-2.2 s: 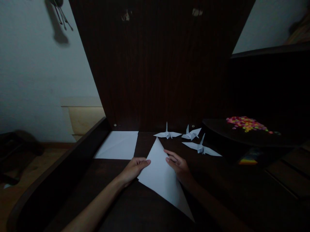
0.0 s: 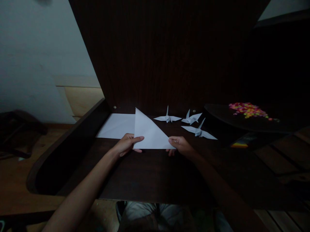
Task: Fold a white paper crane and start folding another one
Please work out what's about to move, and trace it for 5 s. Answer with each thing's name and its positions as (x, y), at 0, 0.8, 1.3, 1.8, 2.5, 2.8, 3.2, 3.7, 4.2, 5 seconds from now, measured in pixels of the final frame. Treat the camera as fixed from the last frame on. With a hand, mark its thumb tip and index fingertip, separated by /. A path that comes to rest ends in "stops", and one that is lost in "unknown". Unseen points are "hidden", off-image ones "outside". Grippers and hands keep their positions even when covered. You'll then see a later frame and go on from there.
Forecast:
white paper folded into a triangle: (148, 133) (156, 154) (155, 155) (154, 153) (154, 153) (154, 153) (154, 151) (154, 152) (153, 144) (156, 138)
left hand: (145, 138)/(145, 141) (143, 151)/(153, 149) (147, 158)/(153, 152) (164, 167)/(164, 146) (170, 173)/(166, 143) (169, 173)/(164, 144) (171, 194)/(163, 152) (167, 225)/(167, 171) (160, 177)/(161, 160) (158, 146)/(159, 136)
right hand: (167, 140)/(166, 145) (164, 145)/(160, 139) (162, 149)/(158, 136) (162, 155)/(159, 132) (164, 161)/(162, 149) (164, 165)/(160, 155) (163, 167)/(159, 152) (164, 157)/(159, 146) (161, 143)/(163, 135) (162, 141)/(169, 133)

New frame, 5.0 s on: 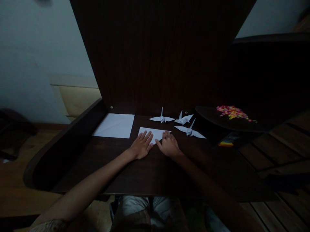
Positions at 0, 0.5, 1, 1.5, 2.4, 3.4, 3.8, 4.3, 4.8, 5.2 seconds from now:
white paper folded into a triangle: (151, 137) (152, 137) (151, 137) (150, 136) (150, 142) (149, 145) (149, 146) (150, 145) stops
left hand: (153, 145)/(153, 136) (153, 145)/(153, 136) (152, 146)/(153, 137) (150, 147)/(152, 138) (154, 150)/(153, 139) (144, 143)/(147, 126) (144, 144)/(152, 134) (147, 156)/(152, 134) (148, 160)/(153, 137) (147, 165)/(155, 139)
right hand: (156, 140)/(164, 133) (158, 138)/(168, 131) (163, 138)/(171, 134) (162, 136)/(168, 130) (158, 140)/(158, 128) (161, 145)/(149, 144) (162, 146)/(149, 145) (159, 148)/(150, 144) (155, 147)/(150, 142) (154, 148)/(150, 143)

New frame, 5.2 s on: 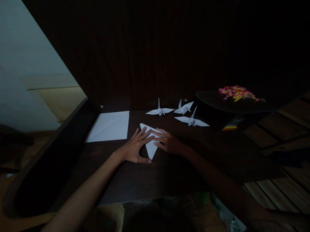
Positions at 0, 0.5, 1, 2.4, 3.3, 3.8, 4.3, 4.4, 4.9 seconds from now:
right hand: (155, 145)/(150, 140) (155, 145)/(151, 141) (154, 147)/(151, 144) (154, 149)/(148, 143) (154, 151)/(149, 143) (154, 152)/(149, 143) (154, 153)/(149, 144) stops

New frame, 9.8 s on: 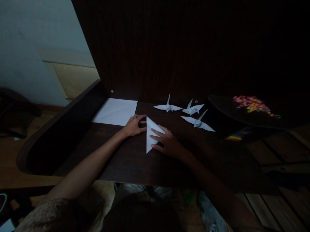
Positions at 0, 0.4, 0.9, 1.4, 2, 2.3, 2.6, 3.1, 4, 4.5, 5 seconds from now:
left hand: (147, 129)/(147, 116) (147, 129)/(147, 116) (143, 125)/(147, 118) (148, 150)/(155, 124) (148, 153)/(154, 125) (148, 152)/(154, 126) (148, 152)/(155, 126) (148, 152)/(154, 126) (147, 153)/(154, 123) (149, 153)/(156, 124) (147, 152)/(156, 124)
right hand: (153, 147)/(149, 137) (153, 147)/(149, 137) (152, 147)/(149, 137) (152, 147)/(149, 137) (152, 148)/(150, 137) (152, 148)/(150, 137) (154, 142)/(153, 130) (163, 138)/(157, 128) stops

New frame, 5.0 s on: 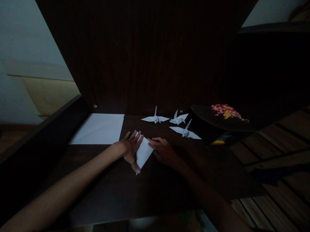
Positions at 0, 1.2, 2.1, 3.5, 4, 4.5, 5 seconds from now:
white paper folded into a triangle: (143, 151) (143, 143) (150, 157) (154, 156) (155, 157) (155, 159) (152, 165)
left hand: (138, 172)/(146, 137) (144, 148)/(131, 123) (149, 160)/(143, 175) (150, 162)/(142, 175) (153, 163)/(138, 172) (152, 166)/(140, 181) (155, 170)/(149, 183)
right hand: (154, 151)/(146, 145) (148, 138)/(150, 132) (156, 140)/(158, 144) (160, 136)/(163, 145) (162, 136)/(160, 142) (163, 136)/(160, 145) (157, 143)/(157, 149)

